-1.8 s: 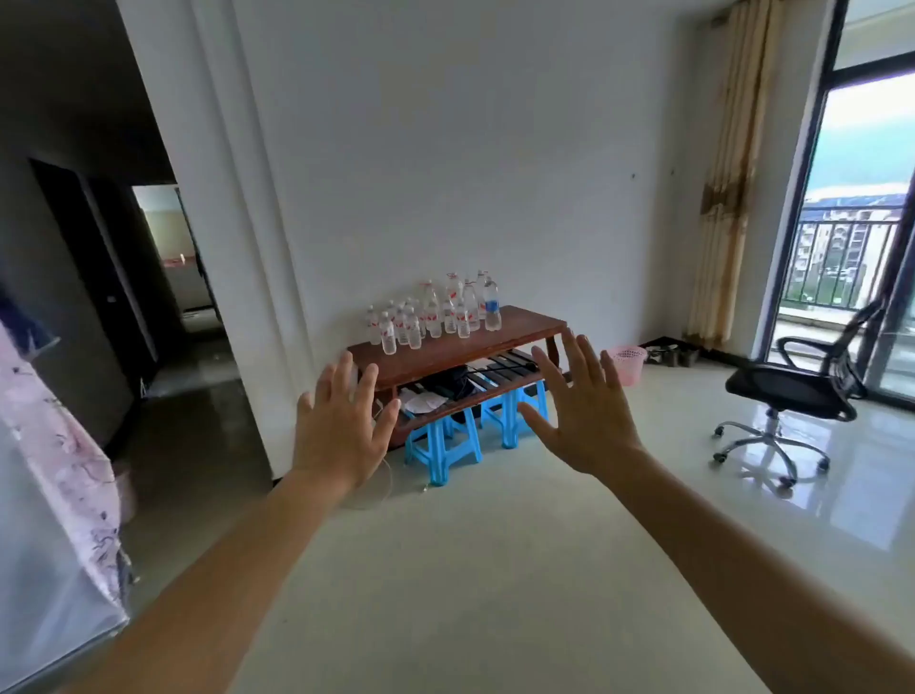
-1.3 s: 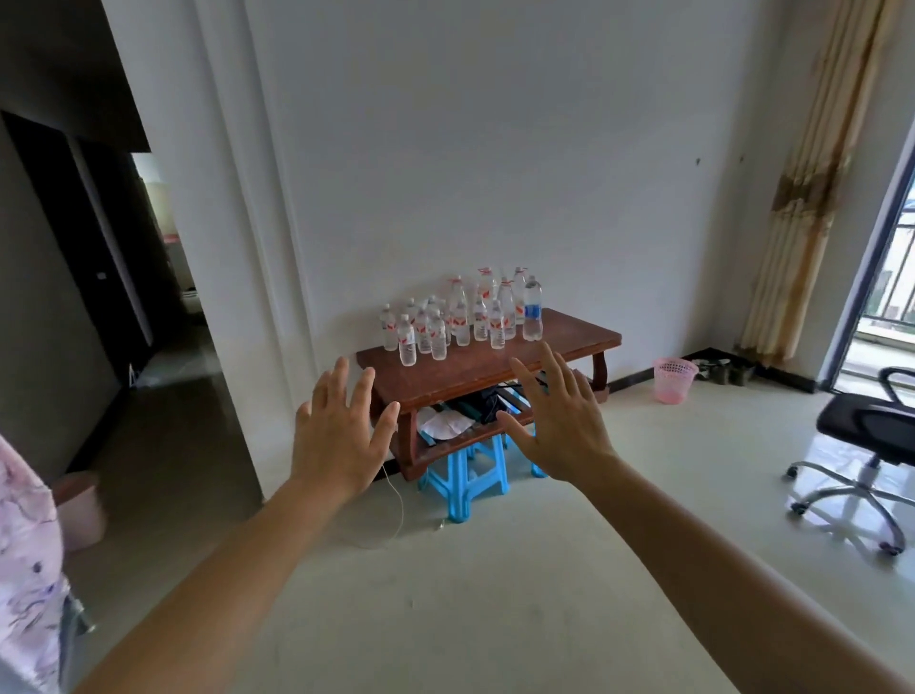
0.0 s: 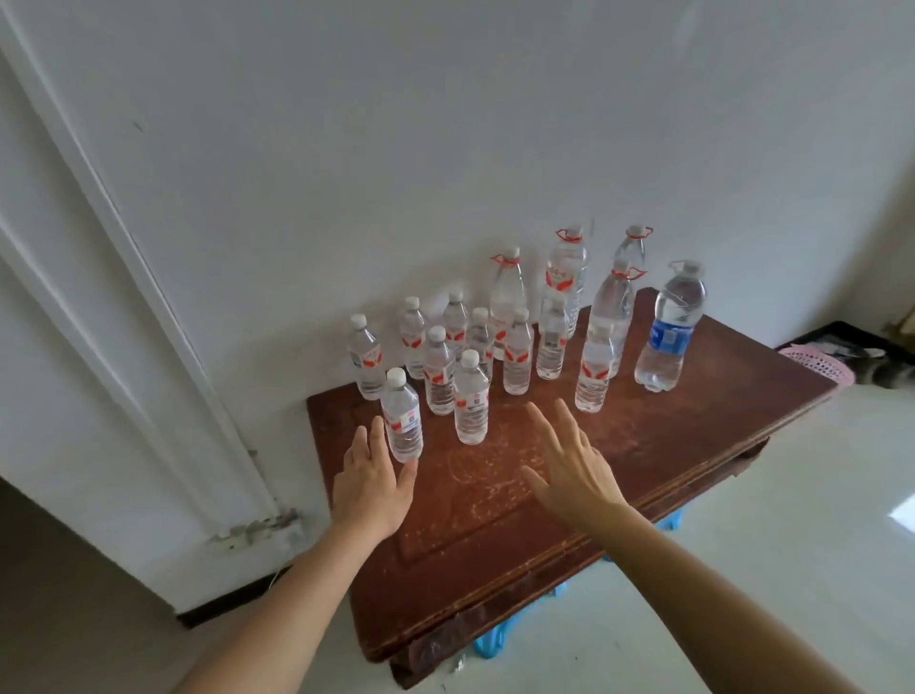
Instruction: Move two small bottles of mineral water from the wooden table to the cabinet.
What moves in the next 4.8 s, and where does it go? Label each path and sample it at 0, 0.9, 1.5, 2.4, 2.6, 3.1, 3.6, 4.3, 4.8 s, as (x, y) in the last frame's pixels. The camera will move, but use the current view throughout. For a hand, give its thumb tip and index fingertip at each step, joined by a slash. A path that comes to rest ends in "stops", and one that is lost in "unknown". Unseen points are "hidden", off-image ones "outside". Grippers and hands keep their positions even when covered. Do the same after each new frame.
small water bottle with red label: (402, 416) (400, 407) (434, 384) outside hidden hidden hidden hidden hidden
small water bottle with red label: (470, 398) (466, 385) (525, 398) hidden hidden hidden hidden hidden hidden
left hand: (413, 453)/(372, 414) (430, 409)/(377, 393) (445, 406)/(414, 364) outside unknown
right hand: (520, 464)/(535, 398) (453, 404)/(479, 359) (517, 425)/(528, 373) unknown

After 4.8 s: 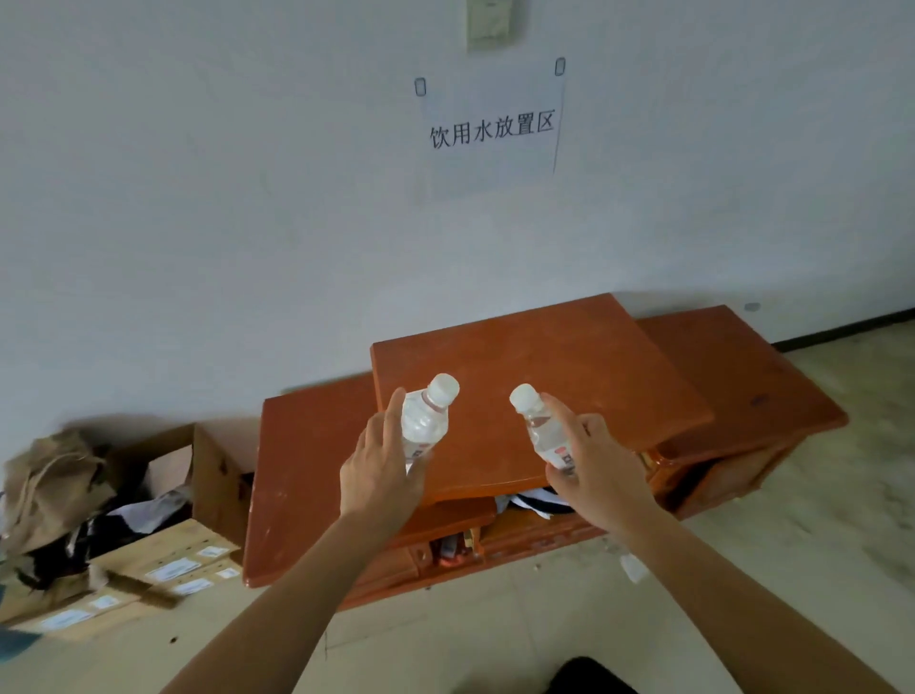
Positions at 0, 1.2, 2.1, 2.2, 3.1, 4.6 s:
small water bottle with red label: (419, 426) (414, 289) (410, 286) (410, 284) (416, 276) hidden
small water bottle with red label: (548, 432) (463, 290) (436, 283) (438, 282) (443, 269) hidden
left hand: (432, 451)/(397, 391) (423, 322)/(404, 301) (419, 315)/(404, 295) (419, 315)/(400, 289) (275, 379)/(224, 387) unknown
right hand: (546, 465)/(552, 394) (454, 317)/(474, 294) (436, 312)/(447, 285) (441, 315)/(452, 285) (325, 340)/(313, 314) unknown

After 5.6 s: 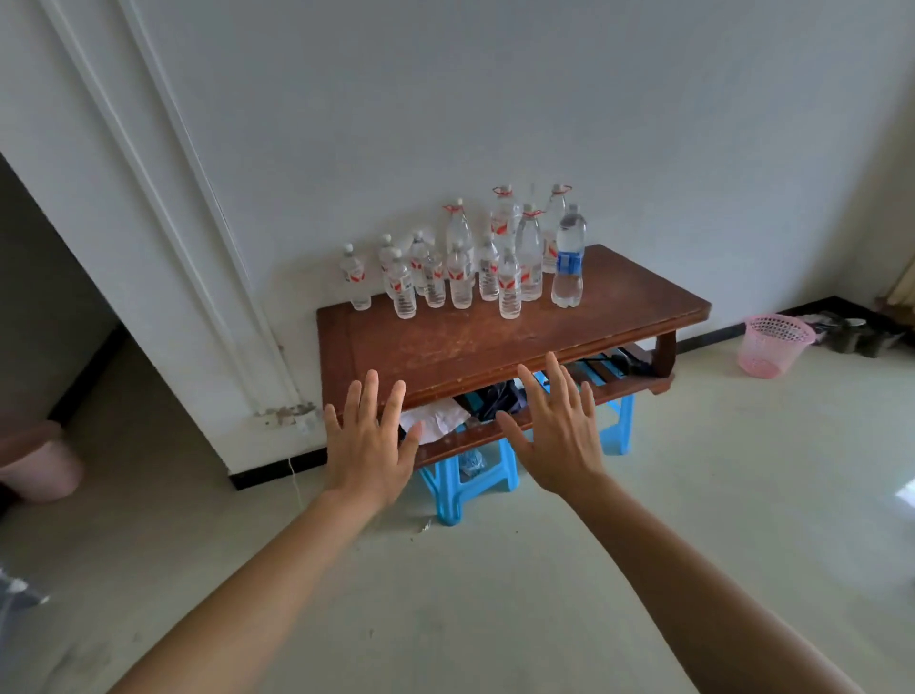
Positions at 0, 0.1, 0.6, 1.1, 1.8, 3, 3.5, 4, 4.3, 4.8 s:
small water bottle with red label: (402, 285) (402, 285) (402, 285) (402, 285) (399, 284) (607, 295) outside hidden hidden hidden
small water bottle with red label: (460, 275) (460, 275) (460, 275) (460, 275) (458, 274) (682, 338) outside hidden hidden hidden
left hand: (419, 417)/(397, 382) (425, 365)/(403, 339) (409, 290)/(395, 279) (407, 270)/(392, 245) (412, 278)/(386, 266) (601, 311)/(617, 274) outside unknown
right hand: (501, 409)/(523, 371) (496, 361)/(515, 327) (463, 296)/(475, 271) (453, 269)/(460, 238) (449, 270)/(462, 244) (651, 350)/(688, 303) outside unknown

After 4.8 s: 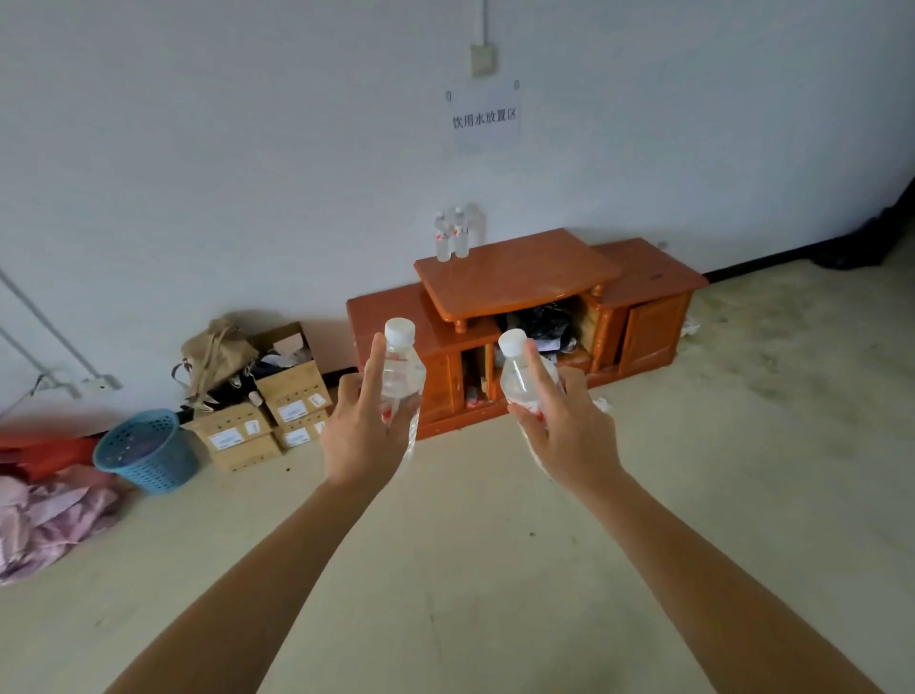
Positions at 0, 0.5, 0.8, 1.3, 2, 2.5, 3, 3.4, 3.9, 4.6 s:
small water bottle with red label: (399, 384) (464, 258) (503, 232) (512, 192) (469, 215) (462, 224) (456, 229) (458, 226) (472, 184) hidden
small water bottle with red label: (532, 389) (544, 255) (570, 233) (562, 187) (509, 211) (488, 218) (479, 224) (480, 218) (489, 172) hidden
left hand: (418, 397)/(377, 337) (475, 263)/(453, 230) (513, 235)/(495, 207) (518, 199)/(498, 180) (475, 220)/(459, 213) (466, 229)/(451, 224) (460, 237)/(445, 228) (459, 235)/(442, 227) (439, 179)/(423, 176) (412, 255)/(385, 263)
right hand: (519, 396)/(534, 343) (536, 262)/(551, 230) (562, 238)/(577, 213) (554, 203)/(567, 173) (503, 220)/(512, 206) (484, 225)/(490, 216) (478, 233)/(479, 222) (479, 228)/(484, 213) (457, 166)/(453, 158) (390, 243)/(364, 231)

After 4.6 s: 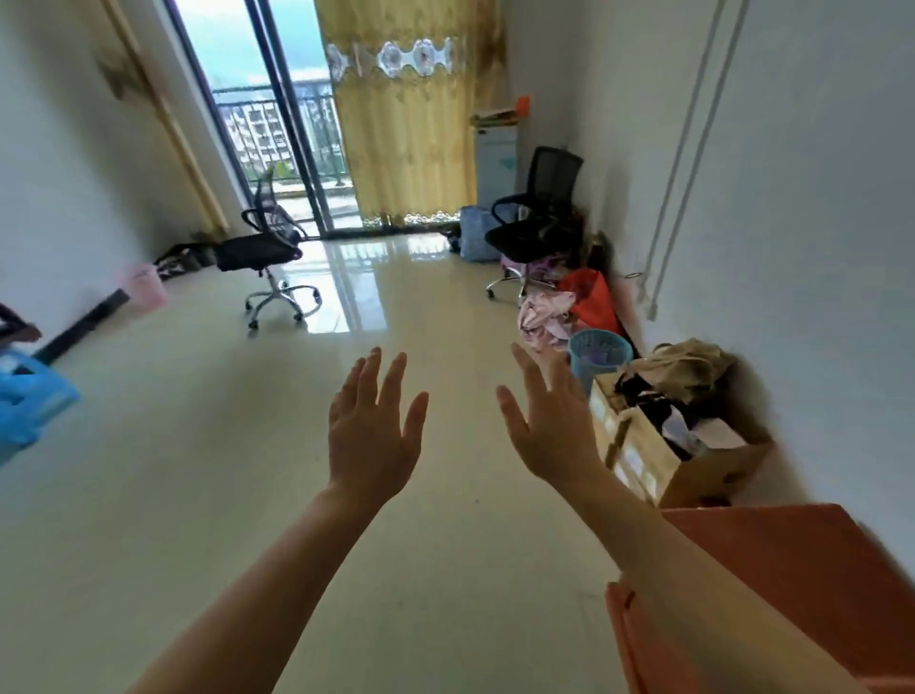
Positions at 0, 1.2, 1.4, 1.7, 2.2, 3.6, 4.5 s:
left hand: (418, 397)/(398, 362) outside outside outside outside outside outside
right hand: (503, 388)/(518, 348) outside outside outside outside outside outside

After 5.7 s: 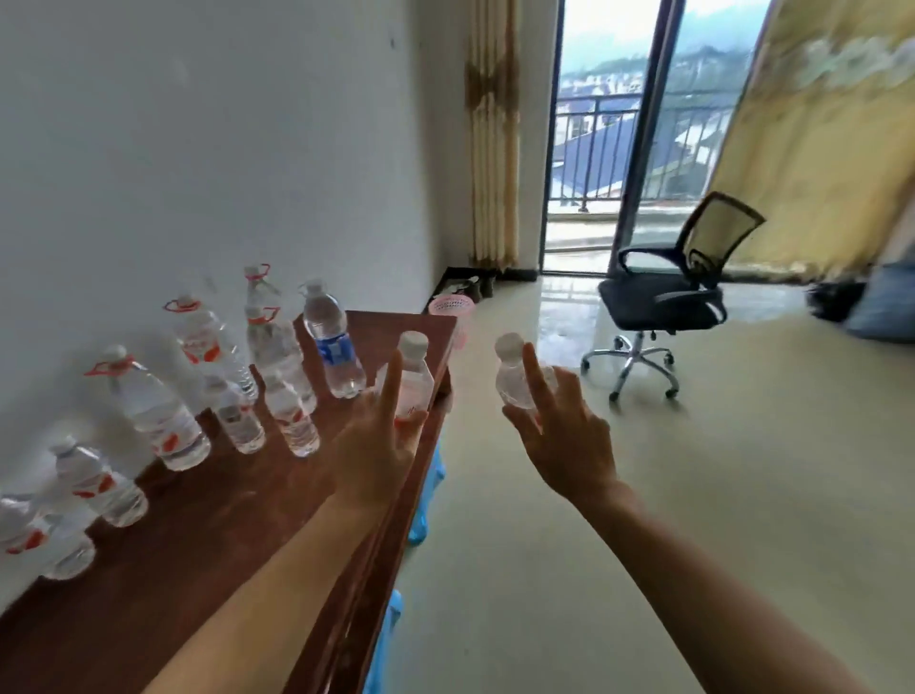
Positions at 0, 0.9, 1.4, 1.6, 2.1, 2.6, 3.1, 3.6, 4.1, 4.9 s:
small water bottle with red label: (406, 384) outside hidden hidden hidden hidden hidden hidden hidden hidden
left hand: (425, 414)/(395, 355) outside unknown

